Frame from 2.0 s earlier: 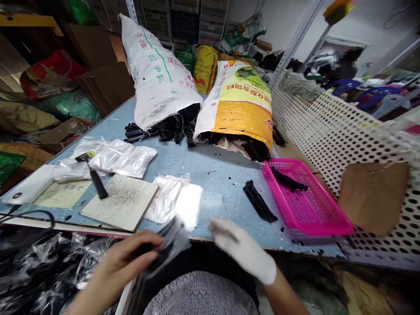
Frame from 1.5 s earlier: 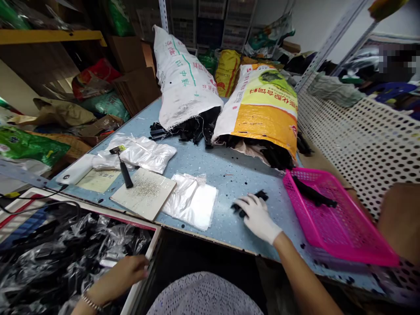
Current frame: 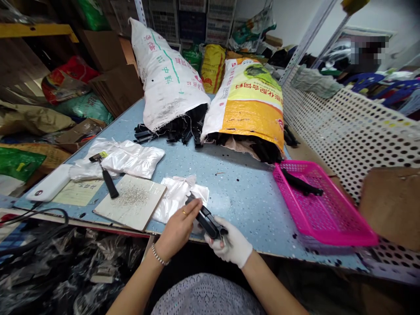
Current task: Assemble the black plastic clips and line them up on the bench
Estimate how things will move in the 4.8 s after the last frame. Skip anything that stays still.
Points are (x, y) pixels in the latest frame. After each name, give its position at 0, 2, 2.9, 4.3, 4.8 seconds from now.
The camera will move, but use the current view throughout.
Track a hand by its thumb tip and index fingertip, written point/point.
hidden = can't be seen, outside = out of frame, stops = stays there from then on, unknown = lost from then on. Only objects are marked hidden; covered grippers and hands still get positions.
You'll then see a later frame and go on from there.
black plastic clip set: hidden hidden (224, 202) (216, 201) (234, 216)
black plastic clip set: hidden hidden (245, 170) (245, 170) (243, 183)
left hand: (188, 222)/(205, 205) (220, 216)/(222, 215) (227, 198)/(226, 199) (223, 196)/(220, 201) (231, 209)/(228, 199)
right hand: (212, 214)/(205, 230) (243, 153)/(245, 151) (234, 188)/(235, 184) (217, 229)/(222, 226) (248, 180)/(249, 183)

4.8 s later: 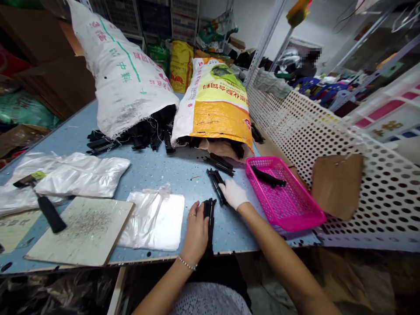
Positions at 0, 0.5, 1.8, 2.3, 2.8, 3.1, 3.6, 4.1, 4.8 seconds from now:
black plastic clip set: (209, 223) (217, 234) stops
black plastic clip set: (216, 186) (202, 216) hidden (221, 223) stops
black plastic clip set: (221, 164) (221, 164) (202, 212) (194, 222) (191, 222) (180, 211) (202, 222) (203, 225) (206, 231)
black plastic clip set: hidden hidden hidden hidden hidden hidden hidden (198, 202) (190, 212)
left hand: (206, 215)/(203, 204) (205, 210)/(200, 190) (195, 200)/(206, 190) (202, 207)/(201, 213) (194, 200)/(202, 203) (186, 203)/(175, 193) (196, 212)/(192, 197) (188, 193)/(201, 180) (191, 195)/(194, 193)
right hand: (221, 182)/(222, 184) (211, 195)/(211, 199) (211, 207)/(195, 230) (203, 188)/(205, 199) (192, 251)/(202, 245) (191, 224)/(195, 235) (227, 146)/(230, 144) (208, 201)/(195, 217) (201, 185)/(200, 200)

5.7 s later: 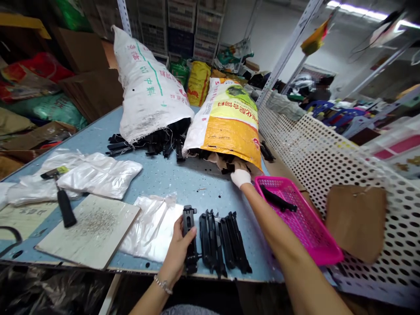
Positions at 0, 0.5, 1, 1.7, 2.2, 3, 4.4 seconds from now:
black plastic clip set: (230, 169) (191, 212) (196, 228) (198, 236) (197, 235) (189, 228) (205, 237)
left hand: (193, 224)/(186, 214) (185, 207)/(185, 201) (190, 234)/(188, 213) (196, 249)/(197, 221) (199, 246)/(196, 218) (193, 239)/(190, 214) (203, 223)/(214, 225)
right hand: (229, 170)/(230, 163) (201, 221)/(199, 206) (214, 214)/(211, 230) (207, 237)/(212, 242) (211, 236)/(210, 237) (202, 223)/(201, 240) (210, 225)/(200, 210)

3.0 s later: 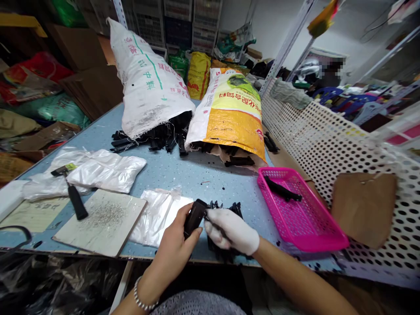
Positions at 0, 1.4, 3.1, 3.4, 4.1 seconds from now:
black plastic clip set: (195, 218) (211, 226) (193, 229) (188, 233) (184, 291)
left hand: (199, 228)/(195, 205) (208, 212)/(219, 214) (192, 220)/(188, 203) (187, 227)/(180, 206) (199, 260)/(211, 256)
right hand: (207, 213)/(206, 229) (214, 214)/(205, 200) (188, 267)/(199, 280) (193, 259)/(196, 288) (210, 287)/(206, 270)

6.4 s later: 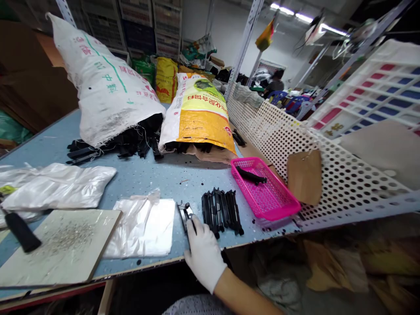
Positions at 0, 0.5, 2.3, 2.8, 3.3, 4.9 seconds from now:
black plastic clip set: (210, 212) (210, 212) (210, 212) (213, 213) (195, 194) (164, 233)
black plastic clip set: (188, 219) (188, 222) (177, 223) hidden hidden hidden
small clear plastic bag: (159, 227) (159, 227) (180, 221) hidden hidden hidden
small clear plastic bag: hidden hidden hidden (158, 227) (158, 227) (167, 229)
right hand: (189, 249)/(190, 220) (198, 236)/(198, 224) unknown

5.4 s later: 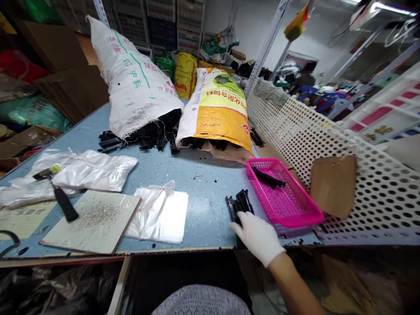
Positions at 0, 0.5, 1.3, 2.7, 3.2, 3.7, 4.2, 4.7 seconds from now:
black plastic clip set: (245, 203) (245, 203) (245, 203) (218, 205) (218, 203) (189, 211) (188, 203) (186, 214)
black plastic clip set: (234, 212) (223, 216) (194, 224) hidden hidden hidden hidden hidden
right hand: (230, 225)/(235, 222) (233, 231)/(233, 215) (203, 222)/(194, 235) (216, 221)/(206, 212) (225, 213)/(227, 203) (196, 219)/(192, 224) (195, 219)/(198, 217) (197, 232)/(199, 223)

